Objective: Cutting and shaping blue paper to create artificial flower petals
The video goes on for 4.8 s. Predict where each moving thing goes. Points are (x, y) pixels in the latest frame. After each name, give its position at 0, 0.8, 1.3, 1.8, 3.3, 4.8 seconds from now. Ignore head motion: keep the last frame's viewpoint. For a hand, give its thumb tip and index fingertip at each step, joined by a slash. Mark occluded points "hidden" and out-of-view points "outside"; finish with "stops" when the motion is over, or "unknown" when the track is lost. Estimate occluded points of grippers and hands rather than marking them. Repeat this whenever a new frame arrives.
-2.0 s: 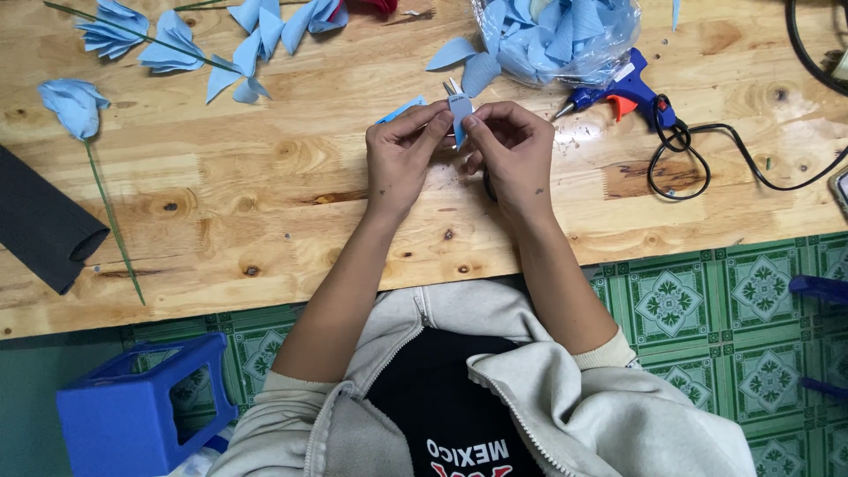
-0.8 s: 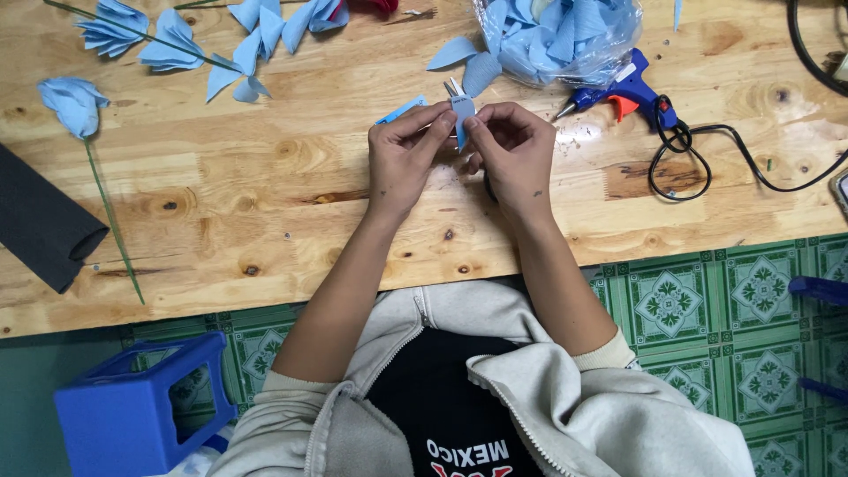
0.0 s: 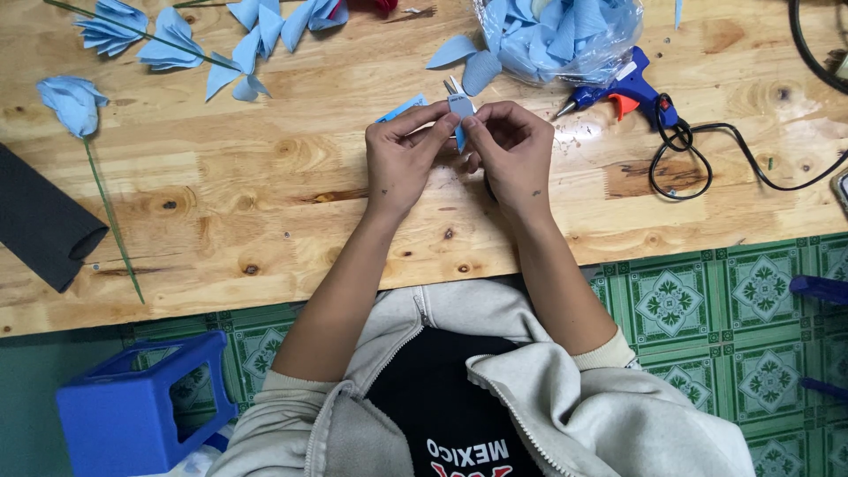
light blue paper petal: (461, 117) (460, 117) (468, 124) (467, 124) (466, 126) (474, 133)
left hand: (454, 120)/(453, 106) (451, 119)/(451, 106) (462, 125)/(462, 111) (461, 121)/(461, 105) (464, 125)/(466, 112) (469, 135)/(470, 134)
right hand: (467, 118)/(470, 122) (463, 121)/(468, 121) (473, 115)/(473, 100) (473, 114)/(476, 113) (475, 114)/(473, 104) (478, 129)/(485, 124)

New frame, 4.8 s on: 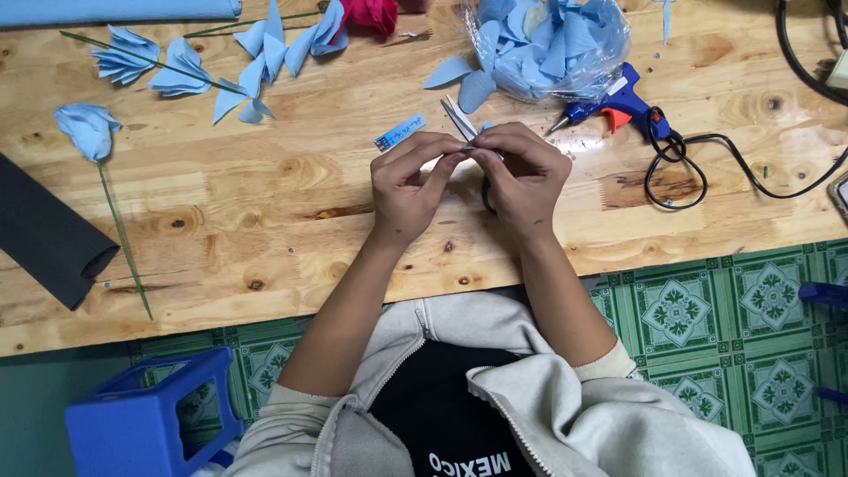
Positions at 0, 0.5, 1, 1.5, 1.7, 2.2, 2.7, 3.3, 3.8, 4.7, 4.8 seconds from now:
light blue paper petal: (468, 150) (467, 150) (466, 148) (465, 146) (465, 146) (462, 147) (469, 148) (475, 146) (480, 139) stops
left hand: (463, 152)/(463, 151) (461, 150)/(469, 144) (461, 147)/(460, 135) (462, 145)/(464, 139) (459, 146)/(461, 140) (459, 149)/(443, 139) (476, 158)/(461, 123) (468, 156)/(466, 145) stops
right hand: (472, 146)/(479, 141) (469, 143)/(476, 141) (471, 137)/(479, 138) (473, 133)/(477, 130) (473, 137)/(478, 110) (463, 149)/(458, 141) (490, 132)/(482, 129) (499, 130)/(489, 132) (500, 122)/(493, 116) (475, 137)/(474, 139) (476, 136)/(472, 138)

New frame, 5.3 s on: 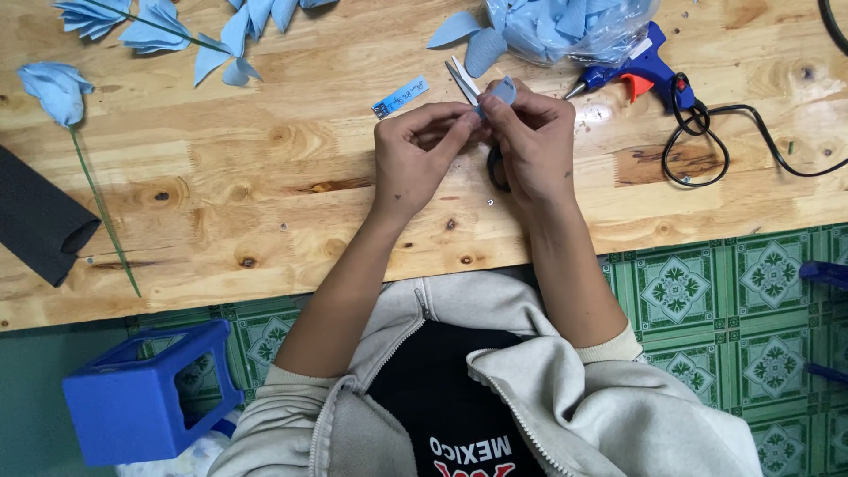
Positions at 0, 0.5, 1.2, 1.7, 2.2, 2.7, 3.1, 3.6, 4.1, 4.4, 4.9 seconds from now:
light blue paper petal: (494, 99) (487, 103) (471, 109) (465, 126) (471, 130) (479, 124) (483, 112) (475, 122) (457, 131) (455, 128) (438, 134)
left hand: (473, 117)/(476, 113) (470, 120)/(468, 123) (472, 126)/(474, 122) (465, 127)/(468, 117) (471, 134)/(469, 117) (478, 145)/(475, 126) (479, 130)/(476, 113) (461, 127)/(462, 106) (442, 132)/(447, 126) (436, 127)/(445, 123) (421, 137)/(431, 134)
right hand: (484, 98)/(486, 117) (484, 100)/(477, 102) (474, 107)/(471, 108) (467, 111)/(465, 99) (471, 109)/(470, 97) (485, 104)/(479, 97) (493, 93)/(487, 87) (496, 113)/(511, 98) (469, 127)/(477, 119) (471, 126)/(476, 118) (448, 131)/(451, 132)

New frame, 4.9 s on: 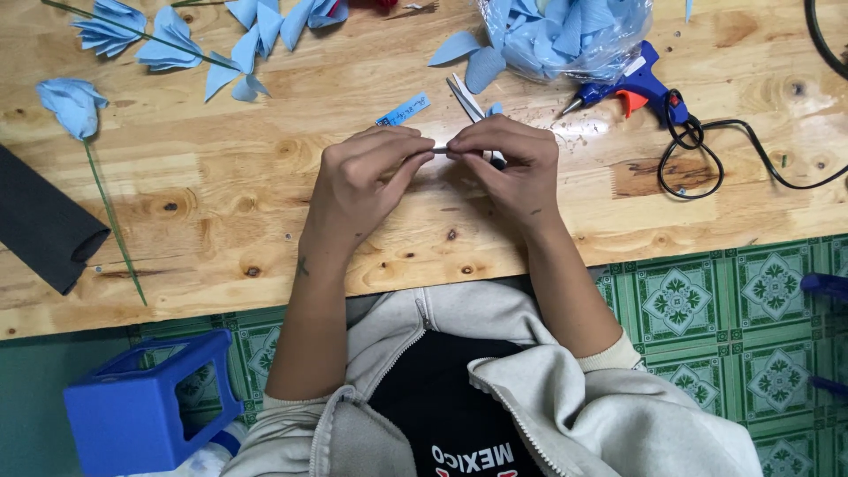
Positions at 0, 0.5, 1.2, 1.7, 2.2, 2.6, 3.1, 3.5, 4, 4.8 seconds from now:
light blue paper petal: (441, 150) (445, 149) (444, 154) (441, 150) (449, 151) (457, 144) (460, 156) (462, 167) (458, 156) (427, 123)
left hand: (425, 153)/(435, 151) (425, 154)/(434, 155) (427, 156)/(436, 157) (424, 156)/(433, 154) (443, 158)/(450, 152) (443, 150)/(449, 149) (445, 152)/(446, 157) (451, 152)/(444, 170) (454, 157)/(451, 161) (430, 137)/(426, 122)
right hand: (451, 147)/(453, 148) (449, 148)/(453, 145) (454, 148)/(456, 149) (452, 144)/(453, 149) (457, 143)/(457, 126) (456, 146)/(461, 115) (454, 159)/(465, 130) (454, 166)/(468, 146) (461, 144)/(474, 124) (510, 175)/(514, 134)

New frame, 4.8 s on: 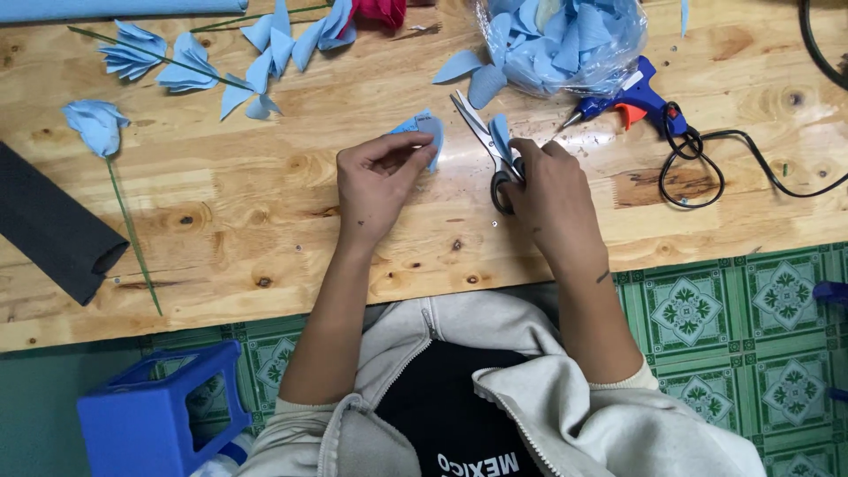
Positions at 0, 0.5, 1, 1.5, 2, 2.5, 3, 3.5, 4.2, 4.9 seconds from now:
light blue paper petal: (429, 138) (440, 146) (451, 145) (449, 145) (446, 143) (444, 143) (445, 145) (470, 168) (490, 175) (488, 174)
left hand: (432, 150)/(428, 137) (442, 156)/(436, 146) (453, 155)/(446, 149) (458, 156)/(443, 151) (455, 155)/(440, 148) (453, 155)/(438, 148) (453, 159)/(437, 149) (476, 181)/(468, 168) (484, 179)/(485, 171) (479, 188)/(481, 168)
right hand: (511, 186)/(514, 147) (465, 177)/(473, 137) (457, 173)/(475, 170) (463, 171)/(468, 176) (462, 175)/(487, 160) (465, 174)/(483, 156) (463, 176)/(481, 158) (487, 166)/(488, 144) (493, 164)/(498, 158) (494, 162)/(500, 153)

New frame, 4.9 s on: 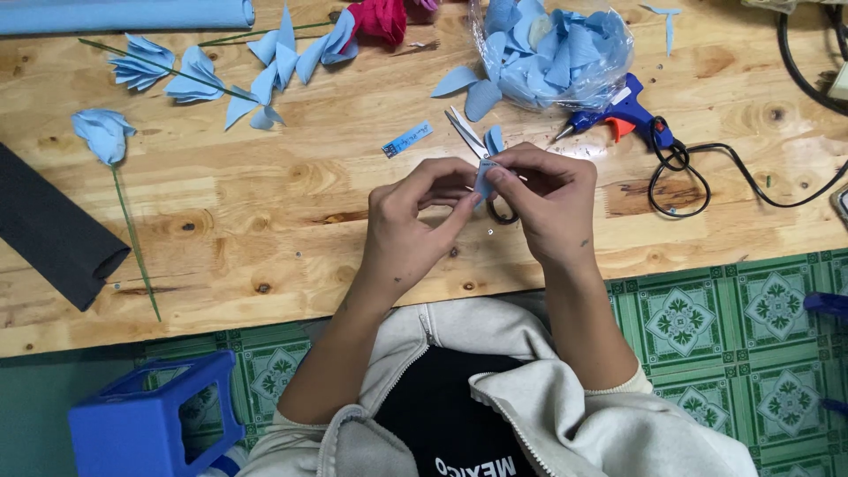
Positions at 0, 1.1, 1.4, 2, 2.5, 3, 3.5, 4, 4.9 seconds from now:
light blue paper petal: (484, 180) (483, 178) (483, 177) (483, 179) (483, 186) (481, 191) (501, 164) (504, 164) (473, 189)
left hand: (475, 193)/(477, 173) (478, 193)/(478, 159) (475, 191)/(479, 166) (473, 189)/(477, 171) (477, 195)/(483, 181) (464, 189)/(474, 179) (479, 188)/(480, 164) (480, 183)/(483, 177) (465, 203)/(478, 196)
right hand: (490, 170)/(495, 161) (490, 170)/(494, 160) (486, 173)/(489, 165) (483, 175)/(488, 168) (479, 181)/(479, 167) (484, 176)/(483, 170) (519, 149)/(514, 146) (521, 153)/(515, 144) (474, 177)/(472, 167)

